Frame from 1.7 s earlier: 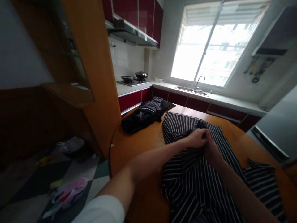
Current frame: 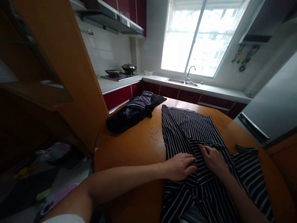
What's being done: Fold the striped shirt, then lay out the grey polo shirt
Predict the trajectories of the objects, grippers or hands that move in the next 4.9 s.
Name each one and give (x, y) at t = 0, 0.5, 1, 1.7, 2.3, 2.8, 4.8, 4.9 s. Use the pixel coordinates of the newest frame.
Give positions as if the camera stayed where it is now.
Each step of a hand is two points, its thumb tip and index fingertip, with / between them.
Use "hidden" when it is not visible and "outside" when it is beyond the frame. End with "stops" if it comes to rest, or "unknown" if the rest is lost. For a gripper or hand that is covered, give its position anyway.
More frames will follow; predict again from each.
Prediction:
black and white striped shirt: (200, 155) (200, 155) (196, 154) (191, 158) (190, 156) (186, 156) (179, 157) (179, 157)
left hand: (197, 169)/(198, 160) (201, 182)/(205, 180) (186, 160)/(185, 146) (140, 111)/(140, 111) (128, 145)/(131, 144) (121, 133)/(122, 131) (159, 109)/(157, 106) (160, 108)/(157, 105)
right hand: (200, 146)/(199, 149) (197, 148)/(196, 151) (199, 149)/(197, 152) (132, 161)/(133, 152) (169, 134)/(166, 134) (172, 136)/(171, 131) (207, 121)/(210, 121) unknown

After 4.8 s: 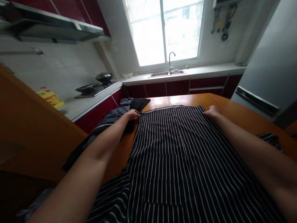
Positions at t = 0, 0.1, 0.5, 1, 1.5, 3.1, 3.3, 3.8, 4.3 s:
black and white striped shirt: (182, 170) (181, 171) (187, 169) (186, 168) (186, 169) (186, 170) (186, 169) (185, 167) (184, 163)
left hand: (143, 117)/(139, 114) (143, 116)/(140, 113) (150, 113)/(146, 109) (148, 112)/(148, 110) (146, 112)/(147, 109) unknown

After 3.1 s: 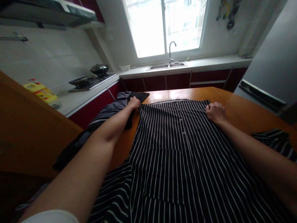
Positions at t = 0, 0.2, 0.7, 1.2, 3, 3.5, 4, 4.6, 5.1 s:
black and white striped shirt: (187, 166) (187, 166) (185, 163) (185, 160) stops
right hand: (207, 106)/(209, 108) (207, 106)/(208, 108) (207, 106)/(208, 108) (207, 106)/(208, 108) (211, 97)/(215, 96) (177, 114)/(174, 109) (177, 114)/(175, 108) unknown

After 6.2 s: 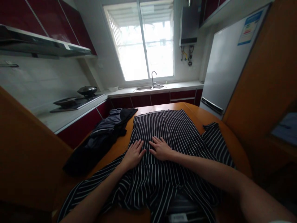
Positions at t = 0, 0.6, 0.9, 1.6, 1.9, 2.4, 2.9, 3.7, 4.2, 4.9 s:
left hand: (146, 150)/(144, 141) (138, 146)/(132, 141) (137, 146)/(133, 140) (136, 146)/(133, 142) (131, 145)/(128, 146) (131, 146)/(129, 149) (129, 146)/(129, 148) stops
right hand: (148, 151)/(148, 142) (149, 153)/(146, 146) (149, 153)/(146, 146) (149, 153)/(146, 146) (149, 153)/(147, 146) (151, 151)/(148, 144) (153, 146)/(151, 142) stops

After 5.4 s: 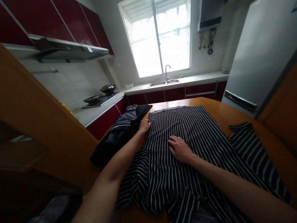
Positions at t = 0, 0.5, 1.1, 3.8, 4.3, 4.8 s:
left hand: (150, 122)/(151, 122) (153, 116)/(152, 117) (152, 114)/(150, 114) (153, 110)/(151, 112) (152, 111)/(150, 111) (150, 110)/(149, 108)
right hand: (170, 147)/(167, 141) (170, 147)/(165, 141) (167, 148)/(164, 142) (200, 106)/(201, 105) stops

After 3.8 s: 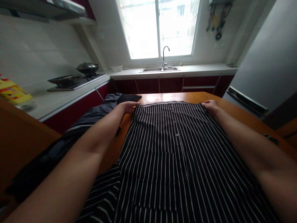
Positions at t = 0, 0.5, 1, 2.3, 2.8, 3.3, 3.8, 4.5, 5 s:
left hand: (140, 104)/(138, 106) (139, 105)/(136, 105) (137, 104)/(136, 100) (146, 109)/(143, 106) (144, 117)/(144, 111) (165, 186)/(170, 163) unknown
right hand: (201, 104)/(203, 103) (202, 105)/(202, 101) (202, 106)/(202, 103) (180, 110)/(183, 107) (182, 108)/(183, 105) (174, 162)/(175, 145) (182, 175)/(179, 153) outside unknown

